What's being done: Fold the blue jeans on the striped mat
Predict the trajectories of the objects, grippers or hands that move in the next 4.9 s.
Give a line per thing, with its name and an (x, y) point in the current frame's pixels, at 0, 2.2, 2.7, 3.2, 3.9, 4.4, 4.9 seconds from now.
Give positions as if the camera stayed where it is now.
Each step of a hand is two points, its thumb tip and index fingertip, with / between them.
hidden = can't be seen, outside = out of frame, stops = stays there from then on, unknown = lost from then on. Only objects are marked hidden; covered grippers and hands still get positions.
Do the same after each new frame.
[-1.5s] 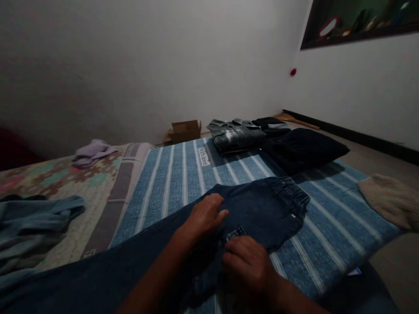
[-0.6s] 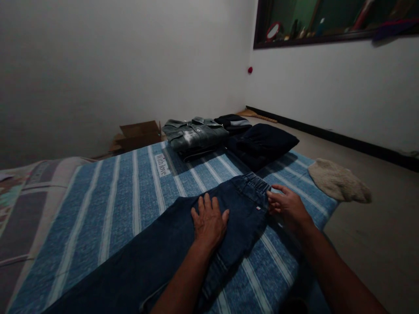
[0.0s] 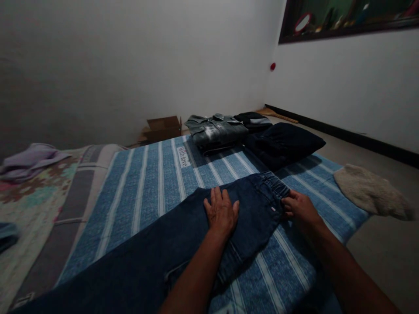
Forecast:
blue cargo jeans: (177, 240) (191, 249) (187, 239) (189, 239) (188, 238) (188, 237) (187, 233)
left hand: (235, 201)/(225, 191) (202, 195)/(204, 185) (201, 193)/(204, 188) stops
right hand: (279, 201)/(279, 198) (296, 218)/(289, 206) unknown

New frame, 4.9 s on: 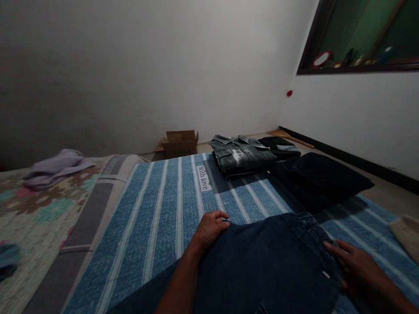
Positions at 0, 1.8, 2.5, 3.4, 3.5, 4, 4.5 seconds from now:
blue cargo jeans: (213, 283) (211, 275) (211, 282) (207, 281) stops
left hand: (230, 225)/(230, 220) (228, 226)/(229, 221) (230, 226)/(230, 221) (229, 225)/(229, 222) (229, 225)/(229, 223) (223, 222)/(227, 218) (220, 224)/(223, 215)

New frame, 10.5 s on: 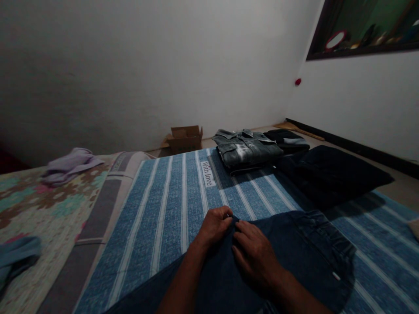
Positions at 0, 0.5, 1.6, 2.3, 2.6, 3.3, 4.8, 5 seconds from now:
left hand: (229, 221)/(233, 221) (231, 220)/(234, 218) (231, 219)/(232, 218) (231, 218)/(231, 219) (231, 218)/(231, 220) (237, 218)/(234, 211) stops

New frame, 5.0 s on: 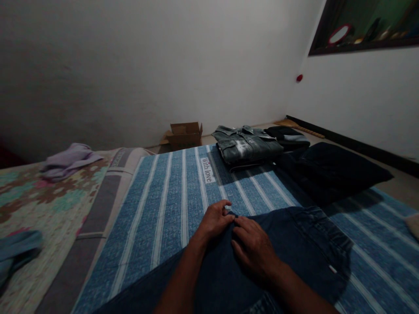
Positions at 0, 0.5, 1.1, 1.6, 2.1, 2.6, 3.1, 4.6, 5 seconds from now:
left hand: (233, 217)/(234, 206) (233, 217)/(235, 203) (232, 215)/(235, 200) (233, 212)/(235, 206) (234, 209)/(236, 198) (231, 208)/(233, 196) (231, 207)/(234, 201) stops
right hand: (235, 240)/(231, 238) (236, 239)/(231, 238) (237, 239)/(232, 237) (235, 237)/(233, 236) (235, 234)/(236, 233) stops

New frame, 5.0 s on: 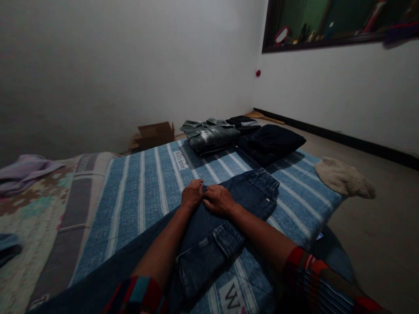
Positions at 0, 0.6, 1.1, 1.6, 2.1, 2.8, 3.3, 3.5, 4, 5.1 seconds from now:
blue cargo jeans: (185, 235) (184, 235) (184, 237) (184, 242) (183, 240) (183, 239) (184, 238) (184, 239) (184, 240) (185, 244)
right hand: (203, 201)/(206, 201) (203, 201)/(206, 200) (203, 201)/(204, 200) (204, 203)/(205, 203) (212, 209)/(213, 197) (219, 200)/(218, 203) (220, 199)/(221, 206) stops

